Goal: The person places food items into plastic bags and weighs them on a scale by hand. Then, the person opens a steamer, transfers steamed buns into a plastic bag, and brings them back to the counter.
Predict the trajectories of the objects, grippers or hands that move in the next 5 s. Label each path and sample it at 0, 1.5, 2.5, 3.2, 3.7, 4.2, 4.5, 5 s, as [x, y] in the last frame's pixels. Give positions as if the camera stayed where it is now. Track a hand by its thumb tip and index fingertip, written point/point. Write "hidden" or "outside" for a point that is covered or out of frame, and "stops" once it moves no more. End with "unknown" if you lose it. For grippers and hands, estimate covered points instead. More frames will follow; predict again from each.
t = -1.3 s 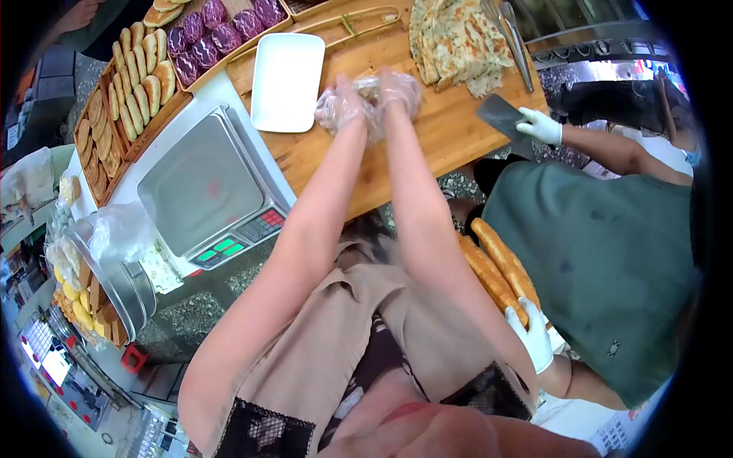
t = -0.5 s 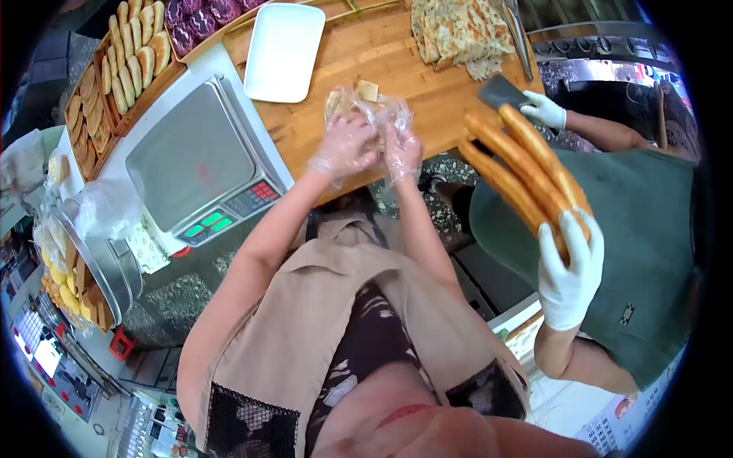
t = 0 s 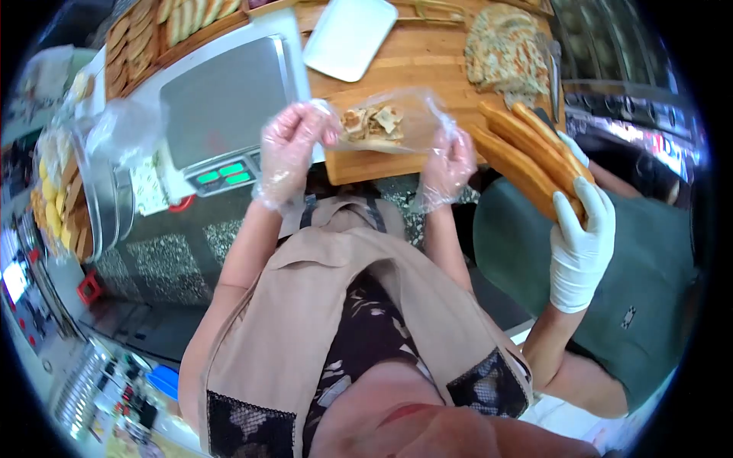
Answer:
clear bag of chopped flatbread: [376, 123] [158, 164] [190, 129] [190, 129] [196, 115] [204, 109] stops
left hand: [319, 115]/[327, 123] [88, 161]/[96, 143] [120, 177]/[113, 165] [148, 141]/[139, 134] [128, 144]/[131, 151] [134, 135]/[118, 124] [130, 125]/[97, 115] [264, 58]/[252, 26]
right hand: [442, 131]/[442, 129] [296, 169]/[319, 158] [176, 153]/[176, 131] [204, 114]/[226, 89] [194, 105]/[207, 104] [194, 106]/[209, 93] [251, 56]/[270, 41] [512, 17]/[516, 30]

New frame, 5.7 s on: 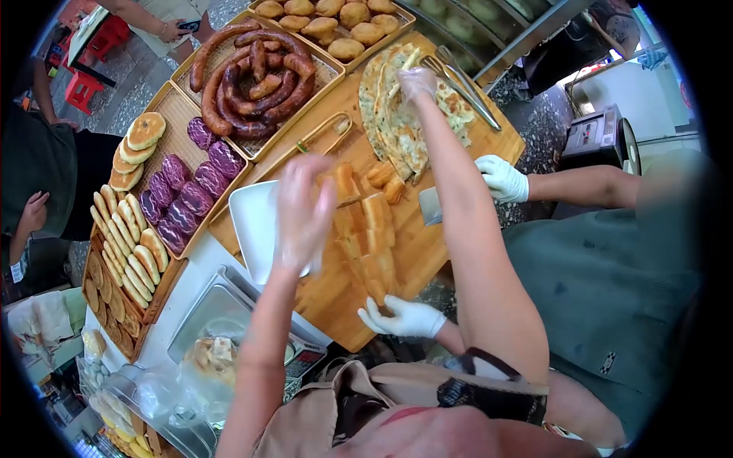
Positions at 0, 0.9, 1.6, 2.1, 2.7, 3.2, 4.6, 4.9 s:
clear bag of chopped flatbread: [212, 358] [212, 358] [212, 358] [212, 358] [212, 358] [212, 358] hidden [216, 426]
folded piece of scallion flatbread: [408, 92] [410, 90] [242, 279] [201, 451] [157, 423] [229, 438] hidden hidden
left hand: [333, 183]/[329, 163] [412, 96]/[416, 90] [245, 297]/[238, 285] [198, 452]/[184, 455] [157, 420]/[152, 412] [240, 444]/[212, 434] unknown
right hand: [397, 76]/[401, 79] [405, 98]/[411, 81] [261, 288]/[250, 273] [211, 451]/[209, 442] [176, 439]/[177, 430] [214, 431]/[208, 422] unknown

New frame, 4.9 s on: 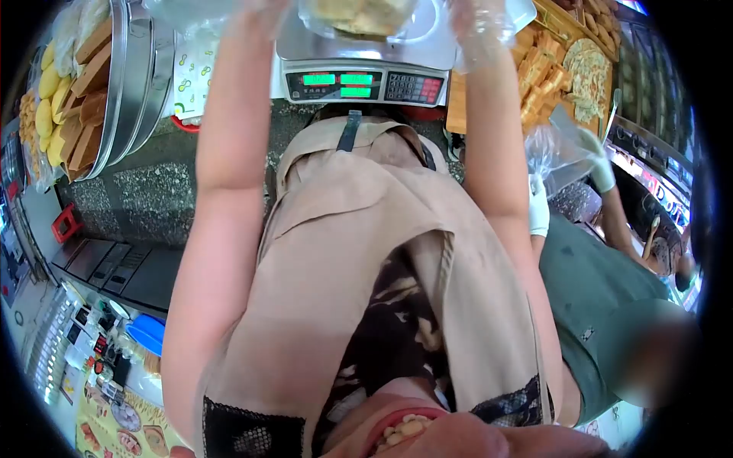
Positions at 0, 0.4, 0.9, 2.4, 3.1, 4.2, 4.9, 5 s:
clear bag of chopped flatbread: [357, 14] outside [381, 11] outside [363, 23] outside stops
clear plastic bag: hidden hidden hidden hidden outside [331, 14] [275, 5] [281, 12]
left hand: outside [382, 27]/[386, 15] [376, 15]/outside unknown
right hand: outside [382, 4]/outside [415, 14]/outside unknown

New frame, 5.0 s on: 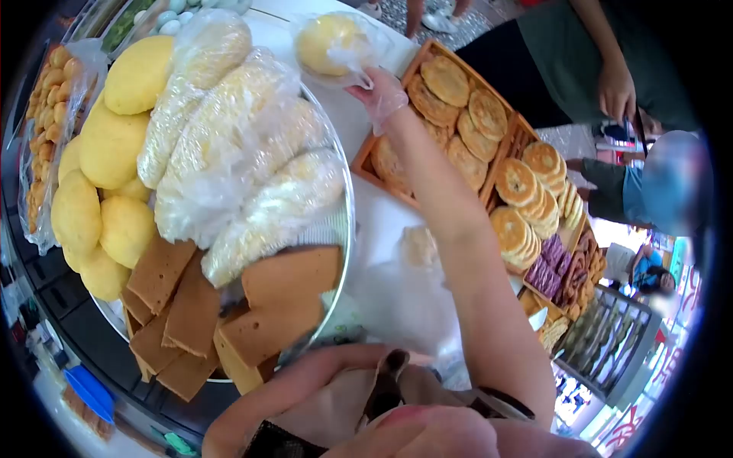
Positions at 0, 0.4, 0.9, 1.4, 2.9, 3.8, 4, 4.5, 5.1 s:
clear plastic bag: [454, 369] [455, 345] [462, 346] [468, 348] [481, 345] [478, 346] [473, 350] [487, 366] [491, 370]
yellow bun wrapped in plastic: [332, 46] [509, 259] [492, 393] [473, 350] [494, 368] [489, 356] [485, 350] [493, 373] [493, 372]
left hand: [412, 352]/[425, 340] [454, 348]/[465, 330] [464, 335]/[474, 317] [446, 350]/[462, 334] [499, 388]/[510, 375] [484, 387]/[502, 372] [475, 362]/[474, 345] [519, 386]/[513, 383] [499, 409]/[503, 401]
right hand: [364, 66]/[358, 65] [563, 275]/[547, 260] [489, 414]/[486, 410] [459, 375]/[461, 374] [516, 383]/[511, 383] [513, 382]/[510, 378] [511, 383]/[510, 377] [531, 394]/[523, 394] [530, 399]/[527, 391]

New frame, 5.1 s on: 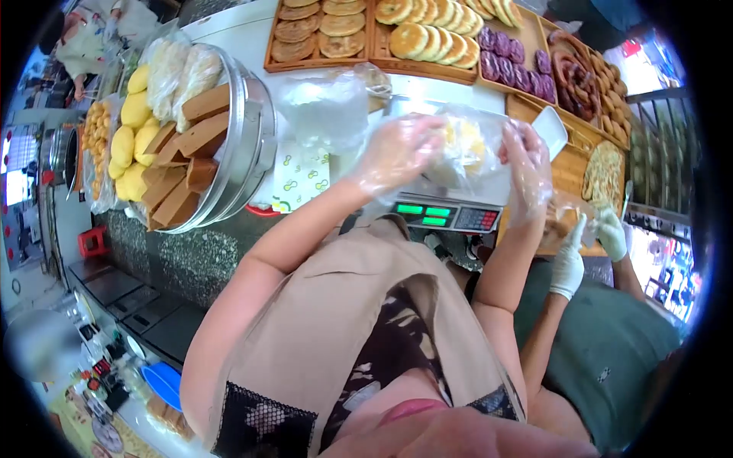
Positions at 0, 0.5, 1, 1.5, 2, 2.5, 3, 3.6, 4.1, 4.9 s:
clear plastic bag: [465, 149] [479, 141] [472, 151] [472, 151] [472, 151] hidden hidden hidden hidden hidden
clear plastic bag: hidden [329, 98] [304, 87] [426, 196] [465, 427] [552, 392] [598, 363] [634, 342] [646, 337] [670, 300]
left hand: [435, 137]/[434, 125] [336, 70]/[325, 73] [271, 40]/[274, 46] [466, 144]/[468, 126] [465, 426]/[485, 433] [565, 392]/[569, 389] [608, 360]/[608, 358] [639, 339]/[638, 341] [650, 331]/[650, 332] [673, 297]/[673, 297]
right hand: [508, 128]/[503, 128] [405, 122]/[415, 106] [313, 130]/[361, 104] [418, 234]/[434, 235] [470, 425]/[473, 426] [551, 400]/[553, 398] [596, 370]/[596, 371] [631, 350]/[629, 352] [646, 340]/[644, 343] [670, 305]/[669, 306]

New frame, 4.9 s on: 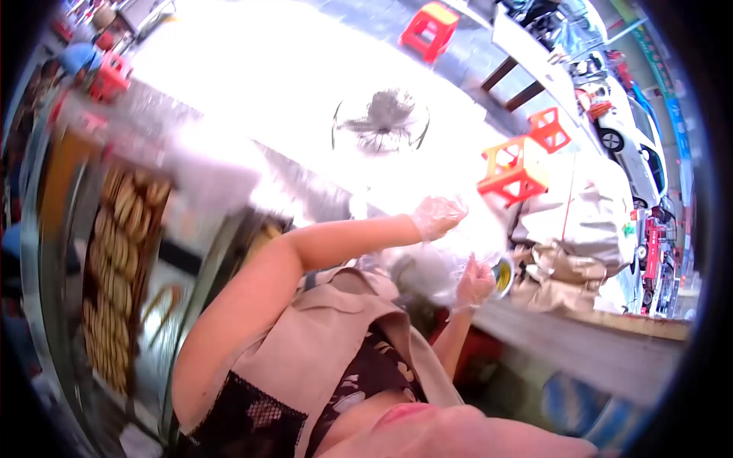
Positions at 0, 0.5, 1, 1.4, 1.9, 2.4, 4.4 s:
clear plastic bag: [441, 261] [265, 9] outside outside outside outside [90, 19]
large metal steamer lid: hidden hidden hidden [78, 38] [78, 38] [78, 38] [64, 59]
left hand: [447, 219]/[449, 216] [257, 3]/outside outside outside outside outside unknown
right hand: [470, 254]/[469, 260] [280, 10]/[289, 16] outside outside outside outside [87, 22]/[88, 21]

